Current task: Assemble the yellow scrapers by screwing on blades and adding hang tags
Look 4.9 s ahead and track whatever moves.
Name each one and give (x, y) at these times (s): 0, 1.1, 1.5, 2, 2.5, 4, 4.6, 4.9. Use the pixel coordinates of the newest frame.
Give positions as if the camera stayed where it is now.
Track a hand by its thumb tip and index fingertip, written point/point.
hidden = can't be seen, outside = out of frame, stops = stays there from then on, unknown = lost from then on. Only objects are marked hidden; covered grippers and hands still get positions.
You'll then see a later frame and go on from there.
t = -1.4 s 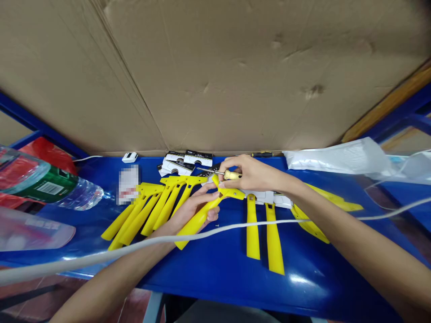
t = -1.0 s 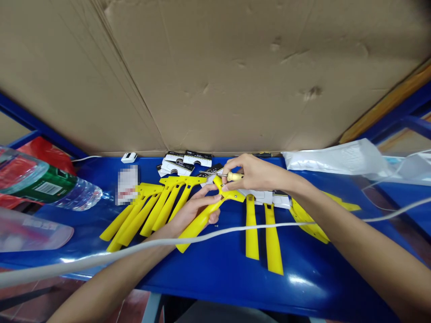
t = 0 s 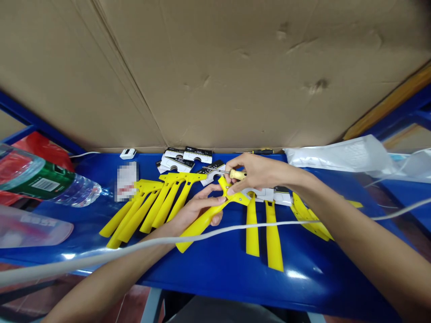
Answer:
yellow scraper: (209, 214) (192, 191) (192, 192) (192, 195) (193, 195) (191, 195) stops
yellow and black screwdriver: (235, 175) (260, 132) (300, 125) (264, 150) (261, 150) (250, 150) (248, 154) (247, 153)
left hand: (227, 199)/(223, 191) (202, 175)/(195, 167) (201, 174)/(192, 167) (203, 175)/(195, 168) (203, 176)/(195, 168) (201, 175)/(193, 168) stops
right hand: (227, 193)/(230, 184) (261, 148)/(252, 112) (290, 141)/(303, 116) (255, 159)/(258, 157) (251, 160)/(256, 156) (248, 163)/(237, 140) (241, 166)/(234, 149) (241, 163)/(233, 148)

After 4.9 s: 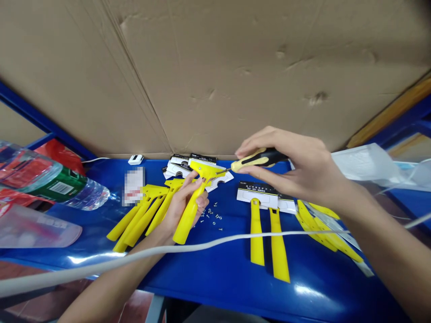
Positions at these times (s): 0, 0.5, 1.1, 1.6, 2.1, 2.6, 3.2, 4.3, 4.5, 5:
right hand: (246, 171)/(238, 157) (244, 174)/(237, 162) (247, 175)/(238, 150) (247, 173)/(237, 152) (250, 173)/(238, 150) (247, 176)/(234, 161) (246, 176)/(235, 167) (249, 173)/(238, 168) (246, 173)/(239, 169) (244, 169)/(243, 161)

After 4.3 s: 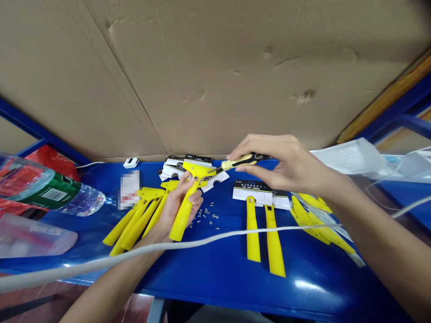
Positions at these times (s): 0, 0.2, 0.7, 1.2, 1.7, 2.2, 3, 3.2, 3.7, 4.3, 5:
yellow scraper: (189, 196) (189, 198) (190, 196) (191, 196) (196, 203) stops
yellow and black screwdriver: (238, 161) (238, 163) (238, 160) (244, 159) (242, 159) (241, 160) (237, 166) (233, 171) (238, 165) (235, 167) (233, 165)
left hand: (197, 179)/(190, 173) (198, 180)/(191, 174) (198, 179)/(192, 174) (200, 180)/(193, 173) (206, 185)/(200, 176) (207, 185)/(202, 176) (209, 185)/(201, 178) (209, 186)/(202, 179) (211, 185)/(204, 179) (210, 185)/(209, 178) (208, 185)/(204, 178)
right hand: (240, 171)/(230, 167) (237, 171)/(230, 168) (236, 167)/(235, 160) (239, 161)/(244, 158) (239, 162)/(242, 160) (237, 165)/(241, 161) (239, 176)/(231, 172) (240, 178)/(230, 176) (240, 175)/(233, 159) (235, 176)/(228, 166) (235, 176)/(227, 162)

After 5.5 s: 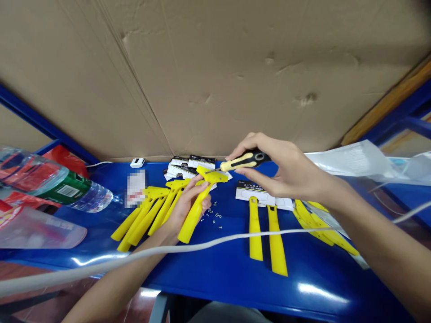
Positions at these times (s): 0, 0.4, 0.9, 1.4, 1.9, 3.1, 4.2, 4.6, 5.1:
left hand: (210, 183)/(204, 176) (211, 183)/(206, 177) (212, 184)/(207, 178) (211, 183)/(207, 175) (210, 184)/(206, 176) (214, 185)/(208, 178) (217, 188)/(209, 180) stops
right hand: (238, 172)/(233, 160) (240, 173)/(230, 161) (237, 172)/(232, 162) (233, 173)/(233, 159) (235, 173)/(237, 157) (232, 172)/(231, 157) (234, 172)/(233, 154) (238, 177)/(234, 159) (229, 169)/(238, 163)

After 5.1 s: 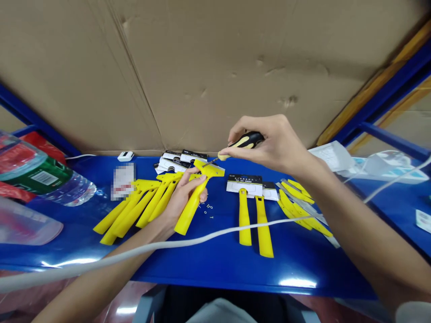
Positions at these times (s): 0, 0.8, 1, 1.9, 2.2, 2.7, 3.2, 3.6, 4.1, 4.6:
yellow scraper: (196, 193) (167, 172) (147, 165) (150, 175) (155, 173) (166, 138) (223, 122) (220, 141) (248, 165) (244, 141)
yellow and black screwdriver: (234, 148) (208, 139) (204, 138) (196, 159) (200, 155) (233, 182) (247, 171) (260, 141) (264, 142) (283, 136)
black and white cardboard hang tag: (194, 156) (194, 156) (194, 156) (189, 162) (199, 163) (222, 158) (232, 164) (241, 149) (240, 142) (245, 130)
left hand: (208, 176)/(201, 172) (173, 154)/(162, 150) (149, 144)/(140, 139) (150, 152)/(159, 136) (156, 152)/(163, 145) (155, 116)/(152, 113) (231, 110)/(216, 86) (218, 128)/(208, 120) (248, 144)/(248, 132) (243, 125)/(239, 117)
right hand: (223, 152)/(231, 147) (198, 154)/(219, 151) (198, 155)/(208, 153) (202, 174)/(198, 161) (207, 169)/(205, 158) (245, 165)/(237, 177) (271, 163)/(258, 168) (258, 148)/(268, 149) (260, 145)/(270, 146) (273, 133)/(283, 138)

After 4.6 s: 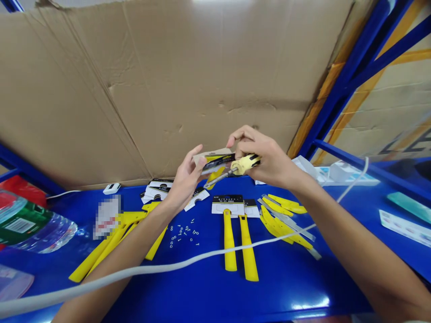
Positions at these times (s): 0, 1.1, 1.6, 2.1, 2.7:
yellow scraper: (214, 170) (199, 190) (211, 194) (208, 193) (213, 207)
yellow and black screwdriver: (241, 165) (254, 138) (252, 136) (251, 127) (232, 153)
black and white cardboard hang tag: (215, 160) (204, 158) (221, 160) (218, 157) (221, 178)
left hand: (209, 159)/(209, 150) (209, 172)/(211, 174) (220, 176)/(228, 186) (219, 169)/(217, 178) (223, 185)/(218, 183)
right hand: (234, 163)/(241, 167) (224, 161)/(227, 149) (224, 154)/(243, 155) (225, 143)/(224, 141) (229, 172)/(229, 170)

